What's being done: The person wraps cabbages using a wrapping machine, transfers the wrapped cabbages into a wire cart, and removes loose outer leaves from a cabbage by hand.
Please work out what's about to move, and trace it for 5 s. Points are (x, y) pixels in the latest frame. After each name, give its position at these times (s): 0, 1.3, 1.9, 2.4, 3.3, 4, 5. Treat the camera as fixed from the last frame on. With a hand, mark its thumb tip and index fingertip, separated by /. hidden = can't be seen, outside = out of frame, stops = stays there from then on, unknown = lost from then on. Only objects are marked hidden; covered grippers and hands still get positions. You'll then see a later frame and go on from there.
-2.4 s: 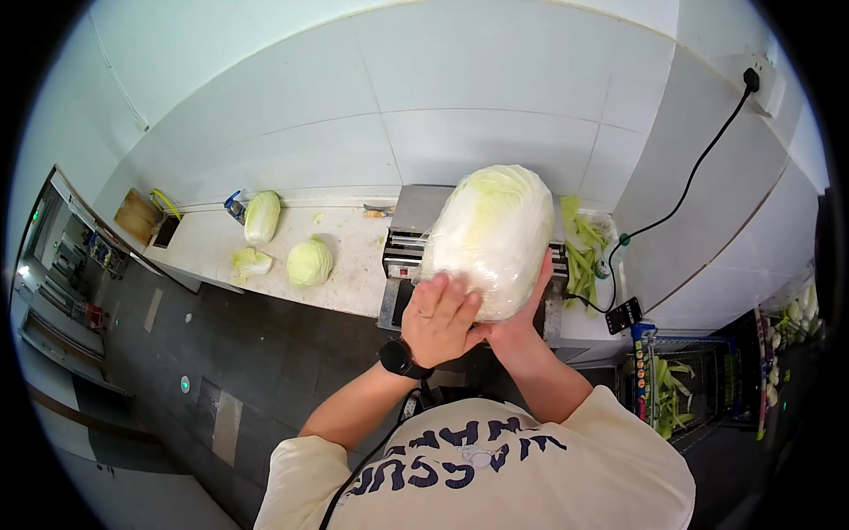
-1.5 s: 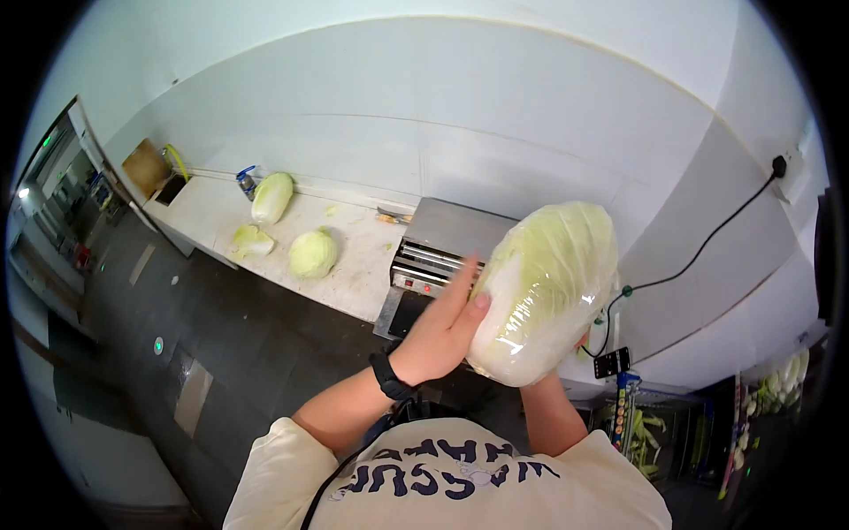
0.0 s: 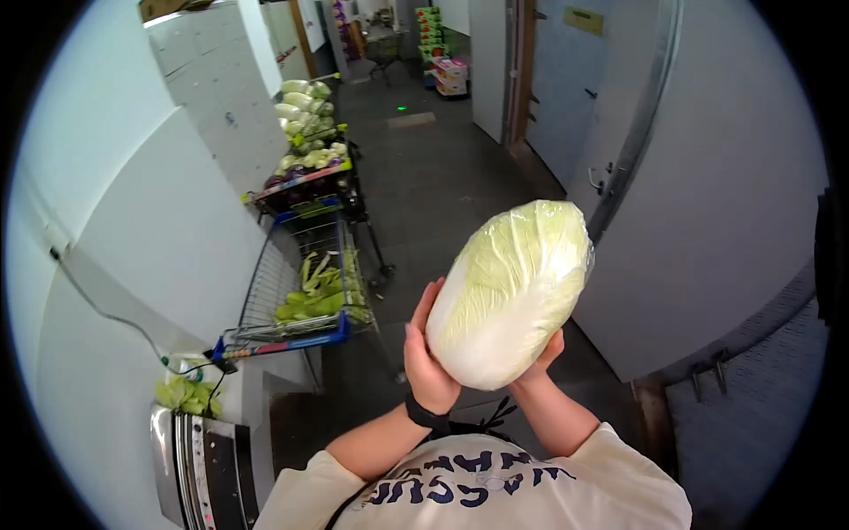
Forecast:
plastic-wrapped napa cabbage: (509, 294) (422, 56) (398, 47) (364, 49) (312, 79) stops
left hand: (408, 322)/(435, 286) (411, 58)/(406, 51) (381, 45)/(381, 45) (355, 43)/(351, 47) (315, 71)/(308, 79) stops
right hand: (563, 327)/(519, 280) (441, 54)/(427, 55) (402, 40)/(393, 43) (371, 40)/(363, 44) (314, 75)/(312, 81) stops

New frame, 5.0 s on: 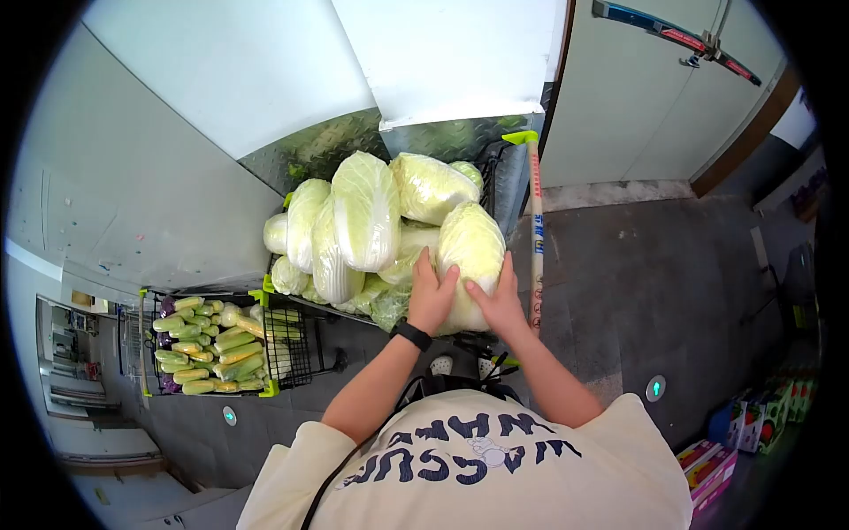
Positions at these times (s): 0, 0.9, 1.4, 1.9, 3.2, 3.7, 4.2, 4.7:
plastic-wrapped napa cabbage: (365, 211) (365, 208) (363, 243) (353, 242) (343, 268) (343, 268) hidden hidden
left hand: (456, 269)/(426, 247) (371, 227)/(327, 209) (359, 267)/(330, 242) (354, 278)/(333, 243) (224, 519)/(232, 510) (274, 527)/(274, 526) (225, 495)/(231, 497) (166, 460)/(170, 462)
right hand: (467, 284)/(510, 255) (375, 222)/(410, 207) (366, 263)/(398, 237) (368, 274)/(391, 236) (411, 438)/(418, 432) (274, 440)/(284, 441) (183, 428)/(187, 423) (145, 402)/(150, 403)

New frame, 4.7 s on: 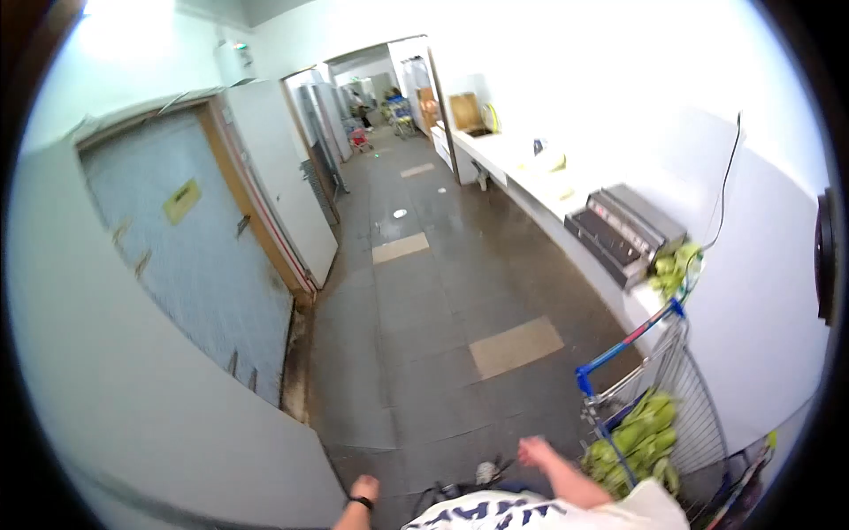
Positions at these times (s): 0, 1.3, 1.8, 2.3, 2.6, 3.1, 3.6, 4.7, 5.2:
round pale green cabbage: hidden (551, 169) (555, 180) (552, 145) (551, 141) (550, 128) (550, 106) (543, 107) (543, 111)
left hand: (376, 480)/(373, 481) (504, 186)/(505, 188) (554, 186)/(552, 195) (547, 148)/(554, 155) (545, 143)/(552, 150) (544, 129)/(551, 135) (542, 118)/(544, 113) stops
right hand: (519, 441)/(517, 446) (539, 191)/(542, 195) (566, 187)/(566, 199) (564, 161)/(563, 166) (565, 157)/(562, 161) (557, 142)/(562, 150) (548, 120)/(566, 128) stops

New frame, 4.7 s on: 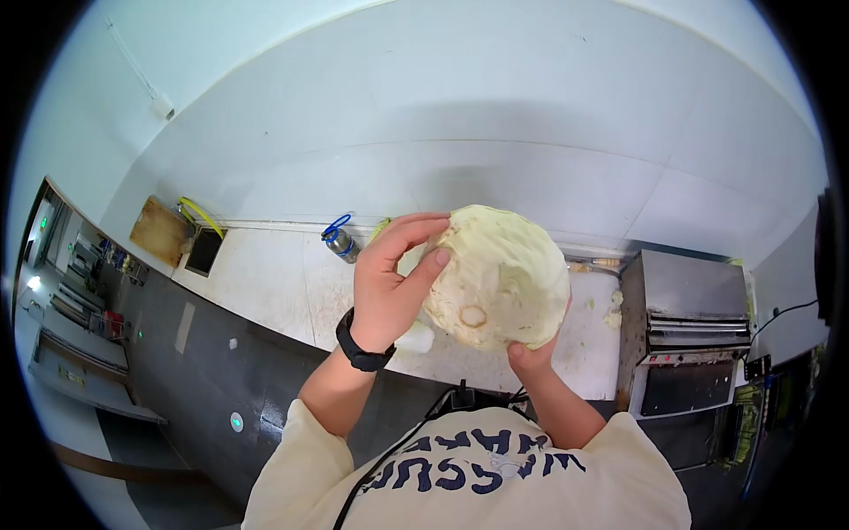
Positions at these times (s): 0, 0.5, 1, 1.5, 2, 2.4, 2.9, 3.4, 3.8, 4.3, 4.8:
round pale green cabbage: (494, 278) (491, 286) (510, 335) stops
small pale cabbage leaf piece: hidden hidden hidden hidden hidden hidden hidden (503, 312) (451, 322) stops
left hand: (443, 252)/(445, 227) (436, 268)/(443, 241) (483, 337)/(482, 323) (490, 349)/(488, 332) (492, 346)/(488, 334) (499, 332)/(500, 319) (497, 326)/(500, 319) (494, 315)/(495, 311) (477, 333)/(490, 321) (483, 349)/(491, 336) (479, 343)/(479, 337)
right hand: (508, 346)/(557, 270) (526, 339)/(549, 266) (529, 341)/(534, 322) (533, 339)/(552, 322) stops

